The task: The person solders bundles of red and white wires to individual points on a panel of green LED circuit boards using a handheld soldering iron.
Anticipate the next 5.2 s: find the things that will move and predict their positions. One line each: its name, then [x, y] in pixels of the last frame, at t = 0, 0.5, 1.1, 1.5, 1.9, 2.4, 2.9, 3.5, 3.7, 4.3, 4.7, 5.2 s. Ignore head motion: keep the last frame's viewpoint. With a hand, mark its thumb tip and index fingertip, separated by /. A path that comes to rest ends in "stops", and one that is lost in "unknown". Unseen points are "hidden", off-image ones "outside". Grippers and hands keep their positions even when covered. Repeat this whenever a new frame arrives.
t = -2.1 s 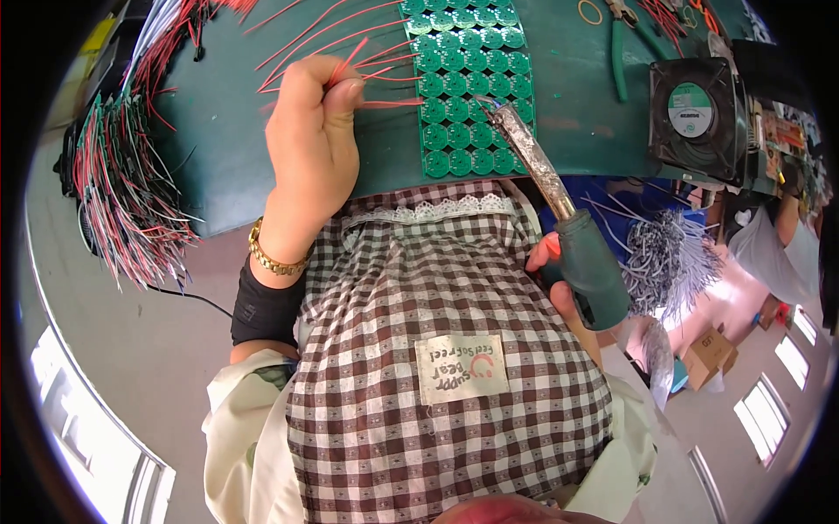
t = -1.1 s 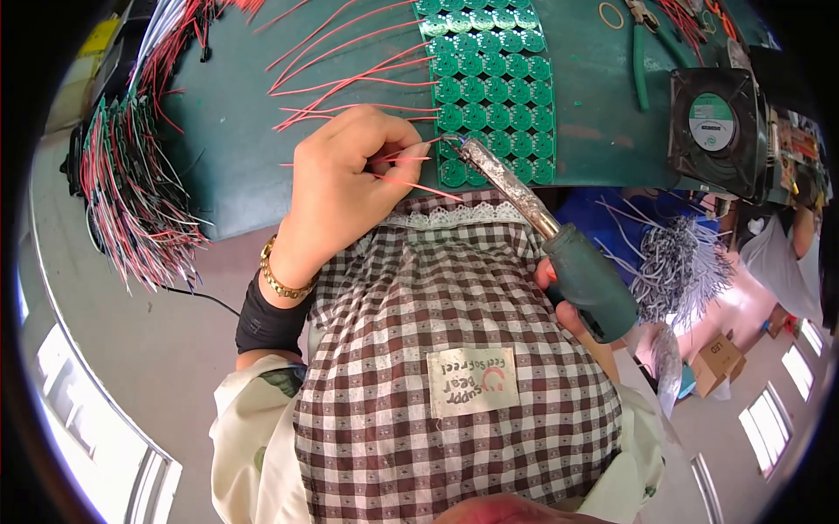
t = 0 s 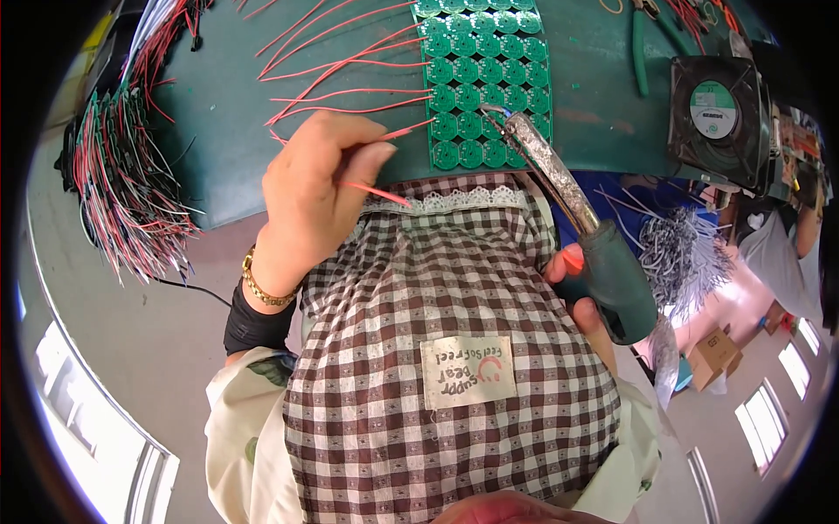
green soldering gun: [598, 237] [573, 247] [597, 250] [621, 197] [611, 87] [634, 117] [667, 139] [662, 159] [653, 128] [561, 32] [559, 37] [625, 56]
small bunch of red wires: [351, 181] [381, 183] [381, 186] [385, 189] [409, 109] hidden hidden hidden hidden hidden hidden hidden
left hand: [384, 153]/[380, 133] [411, 162]/[408, 163] [411, 157]/[406, 159] [413, 159]/[413, 158] [410, 116]/[401, 107] unknown
right hand: [578, 303]/[561, 262] [555, 311]/[555, 283] [577, 288]/[567, 271] [604, 278]/[578, 200] [636, 182]/[555, 119] [636, 198]/[579, 135] [655, 228]/[610, 155] [642, 252]/[602, 170] [653, 252]/[594, 156] [567, 182]/[566, 137] [569, 183]/[567, 158] [649, 216]/[590, 114]

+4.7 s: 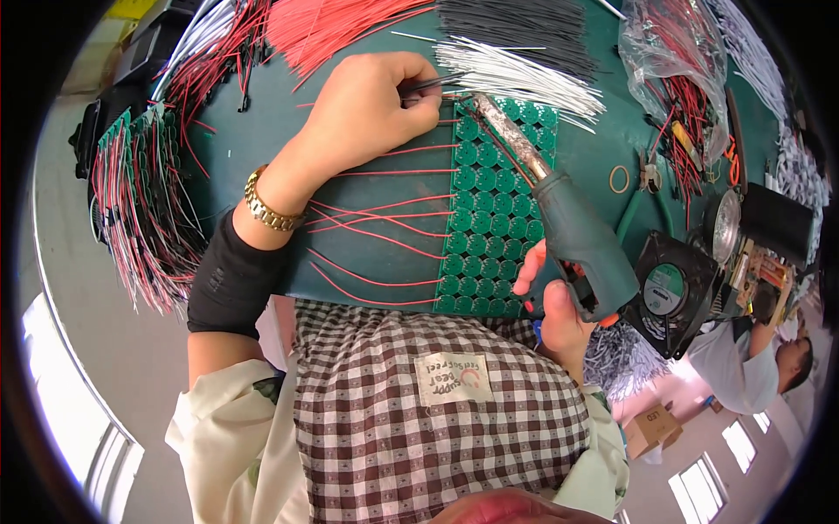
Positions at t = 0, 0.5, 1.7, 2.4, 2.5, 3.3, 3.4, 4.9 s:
green soldering gun: [553, 190] [588, 212] [575, 195] [557, 182] [583, 193] [557, 174] [572, 184] [601, 223]
small bunch of black wires: [413, 86] [415, 91] [414, 91] [412, 95] [412, 94] [410, 91] [405, 92] [411, 110]
right hand: [532, 282]/[534, 267] [572, 309]/[556, 239] [563, 291]/[553, 229] [544, 276]/[543, 246] [570, 287]/[557, 236] [552, 270]/[541, 226] [557, 282]/[548, 229] [584, 316]/[563, 245]

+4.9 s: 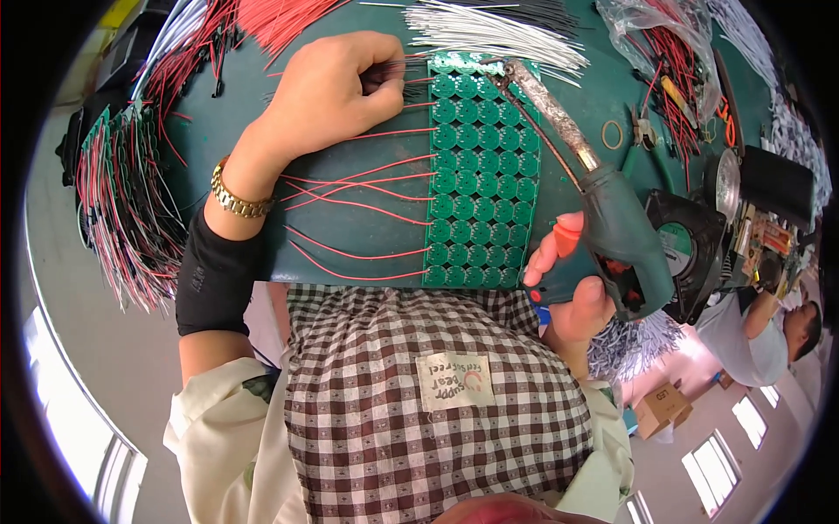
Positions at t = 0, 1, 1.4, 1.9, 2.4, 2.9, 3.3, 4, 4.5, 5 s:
green soldering gun: [602, 182] [571, 220] [561, 215] [549, 216] [536, 205] [550, 205] [578, 242] [546, 241] [534, 229] [550, 237]
small bunch of black wires: [380, 79] [410, 71] outside [403, 89] [418, 91] [425, 91] [419, 93] [415, 116] stops
left hand: [388, 83]/[383, 74] [427, 84]/[429, 75] outside [431, 96]/[418, 87] [438, 97]/[416, 94] [442, 96]/[421, 91] [438, 98]/[418, 93] [435, 124]/[424, 118] stops
right hand: [595, 287]/[561, 212] [520, 287]/[534, 238] [510, 281]/[527, 233] [497, 283]/[518, 234] [494, 283]/[496, 268] [508, 283]/[511, 254] [532, 309]/[546, 248] [511, 305]/[510, 260] [502, 300]/[500, 272] [520, 309]/[520, 252]

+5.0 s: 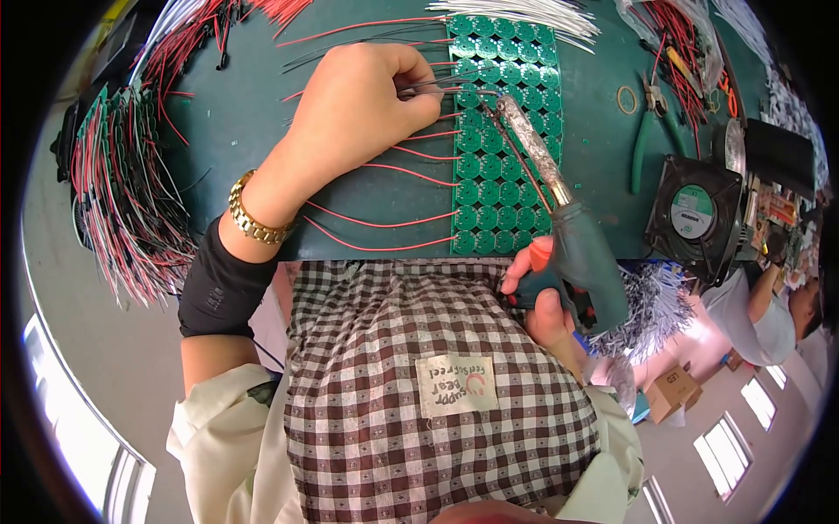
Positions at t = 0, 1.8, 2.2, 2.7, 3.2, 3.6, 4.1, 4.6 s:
green soldering gun: [570, 219] [617, 180] [590, 165] [659, 238] [652, 228] [565, 236] [543, 227] [564, 235]
small bunch of black wires: [410, 89] [403, 56] [406, 99] [435, 154] [409, 112] [398, 94] stops
left hand: [430, 98]/[422, 86] [414, 68]/[409, 53] [406, 112]/[410, 88] [421, 157]/[427, 143] [422, 114]/[418, 106] [415, 108]/[407, 101] unknown
right hand: [541, 301]/[536, 236] [623, 254]/[573, 195] [602, 254]/[546, 193] [627, 304]/[610, 226] [614, 299]/[599, 221] [545, 311]/[535, 248] [521, 298]/[506, 275] [539, 307]/[521, 251]

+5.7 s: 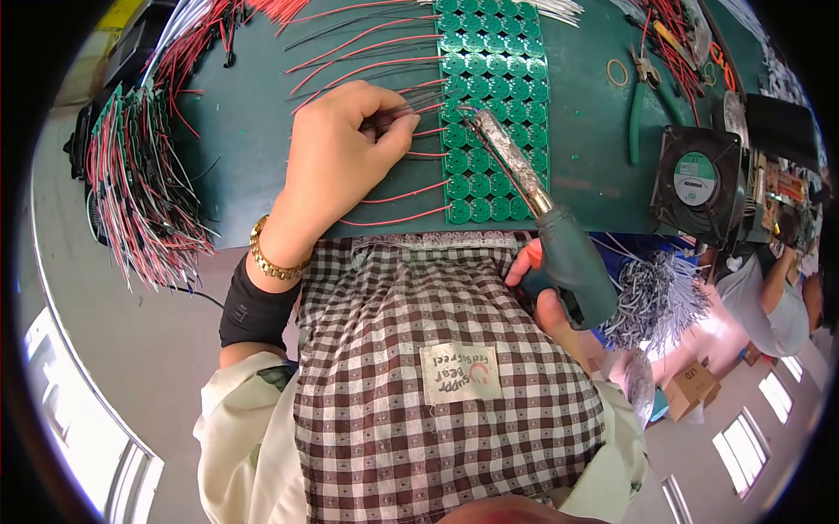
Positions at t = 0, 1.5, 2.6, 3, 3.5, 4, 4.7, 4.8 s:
green soldering gun: [556, 225] [556, 240] [576, 235] [574, 256] [555, 258] [578, 262] [579, 260] [580, 267]
small bunch of black wires: [383, 119] [372, 164] [378, 162] [389, 172] [399, 172] [398, 173] [396, 192] [396, 194]
left hand: [406, 120]/[400, 112] [381, 158]/[380, 152] [393, 158]/[390, 156] [410, 170]/[404, 161] [417, 170]/[413, 164] [414, 169]/[410, 163] [409, 176]/[415, 170] [414, 193]/[420, 186]
right hand: [538, 294]/[524, 254] [557, 312]/[535, 256] [561, 303]/[538, 250] [569, 325]/[542, 269] [555, 324]/[536, 288] [558, 330]/[539, 284] [566, 327]/[545, 278] [567, 333]/[544, 285]

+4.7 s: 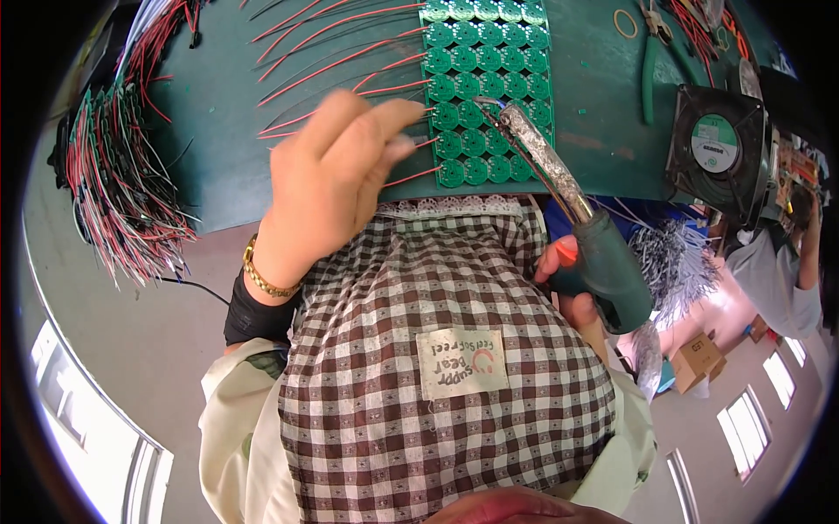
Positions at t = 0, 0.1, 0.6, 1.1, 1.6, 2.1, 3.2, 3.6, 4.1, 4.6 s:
green soldering gun: [593, 227] [593, 235] [573, 248] [580, 250] [588, 239] [594, 233] [574, 255] [572, 240] [594, 245] [624, 243]
small bunch of black wires: [382, 156] [382, 159] [382, 175] [382, 173] hidden hidden hidden hidden hidden hidden
single black wire: hidden hidden hidden hidden hidden hidden [366, 188] [386, 168] [386, 169] [373, 166]
left hand: [394, 137]/[400, 130] [401, 156]/[406, 147] [406, 160]/[397, 161] [402, 157]/[396, 160] [401, 164]/[396, 162] outside [386, 172]/[385, 170] [402, 156]/[398, 158] [401, 155]/[399, 155] [385, 150]/[383, 145]
right hand: [579, 303]/[555, 247] [580, 309]/[554, 254] [559, 313]/[544, 265] [566, 316]/[548, 272] [578, 313]/[548, 267] [577, 299]/[560, 235] [580, 310]/[558, 259] [568, 301]/[553, 255] [560, 308]/[546, 254] [595, 305]/[576, 236]

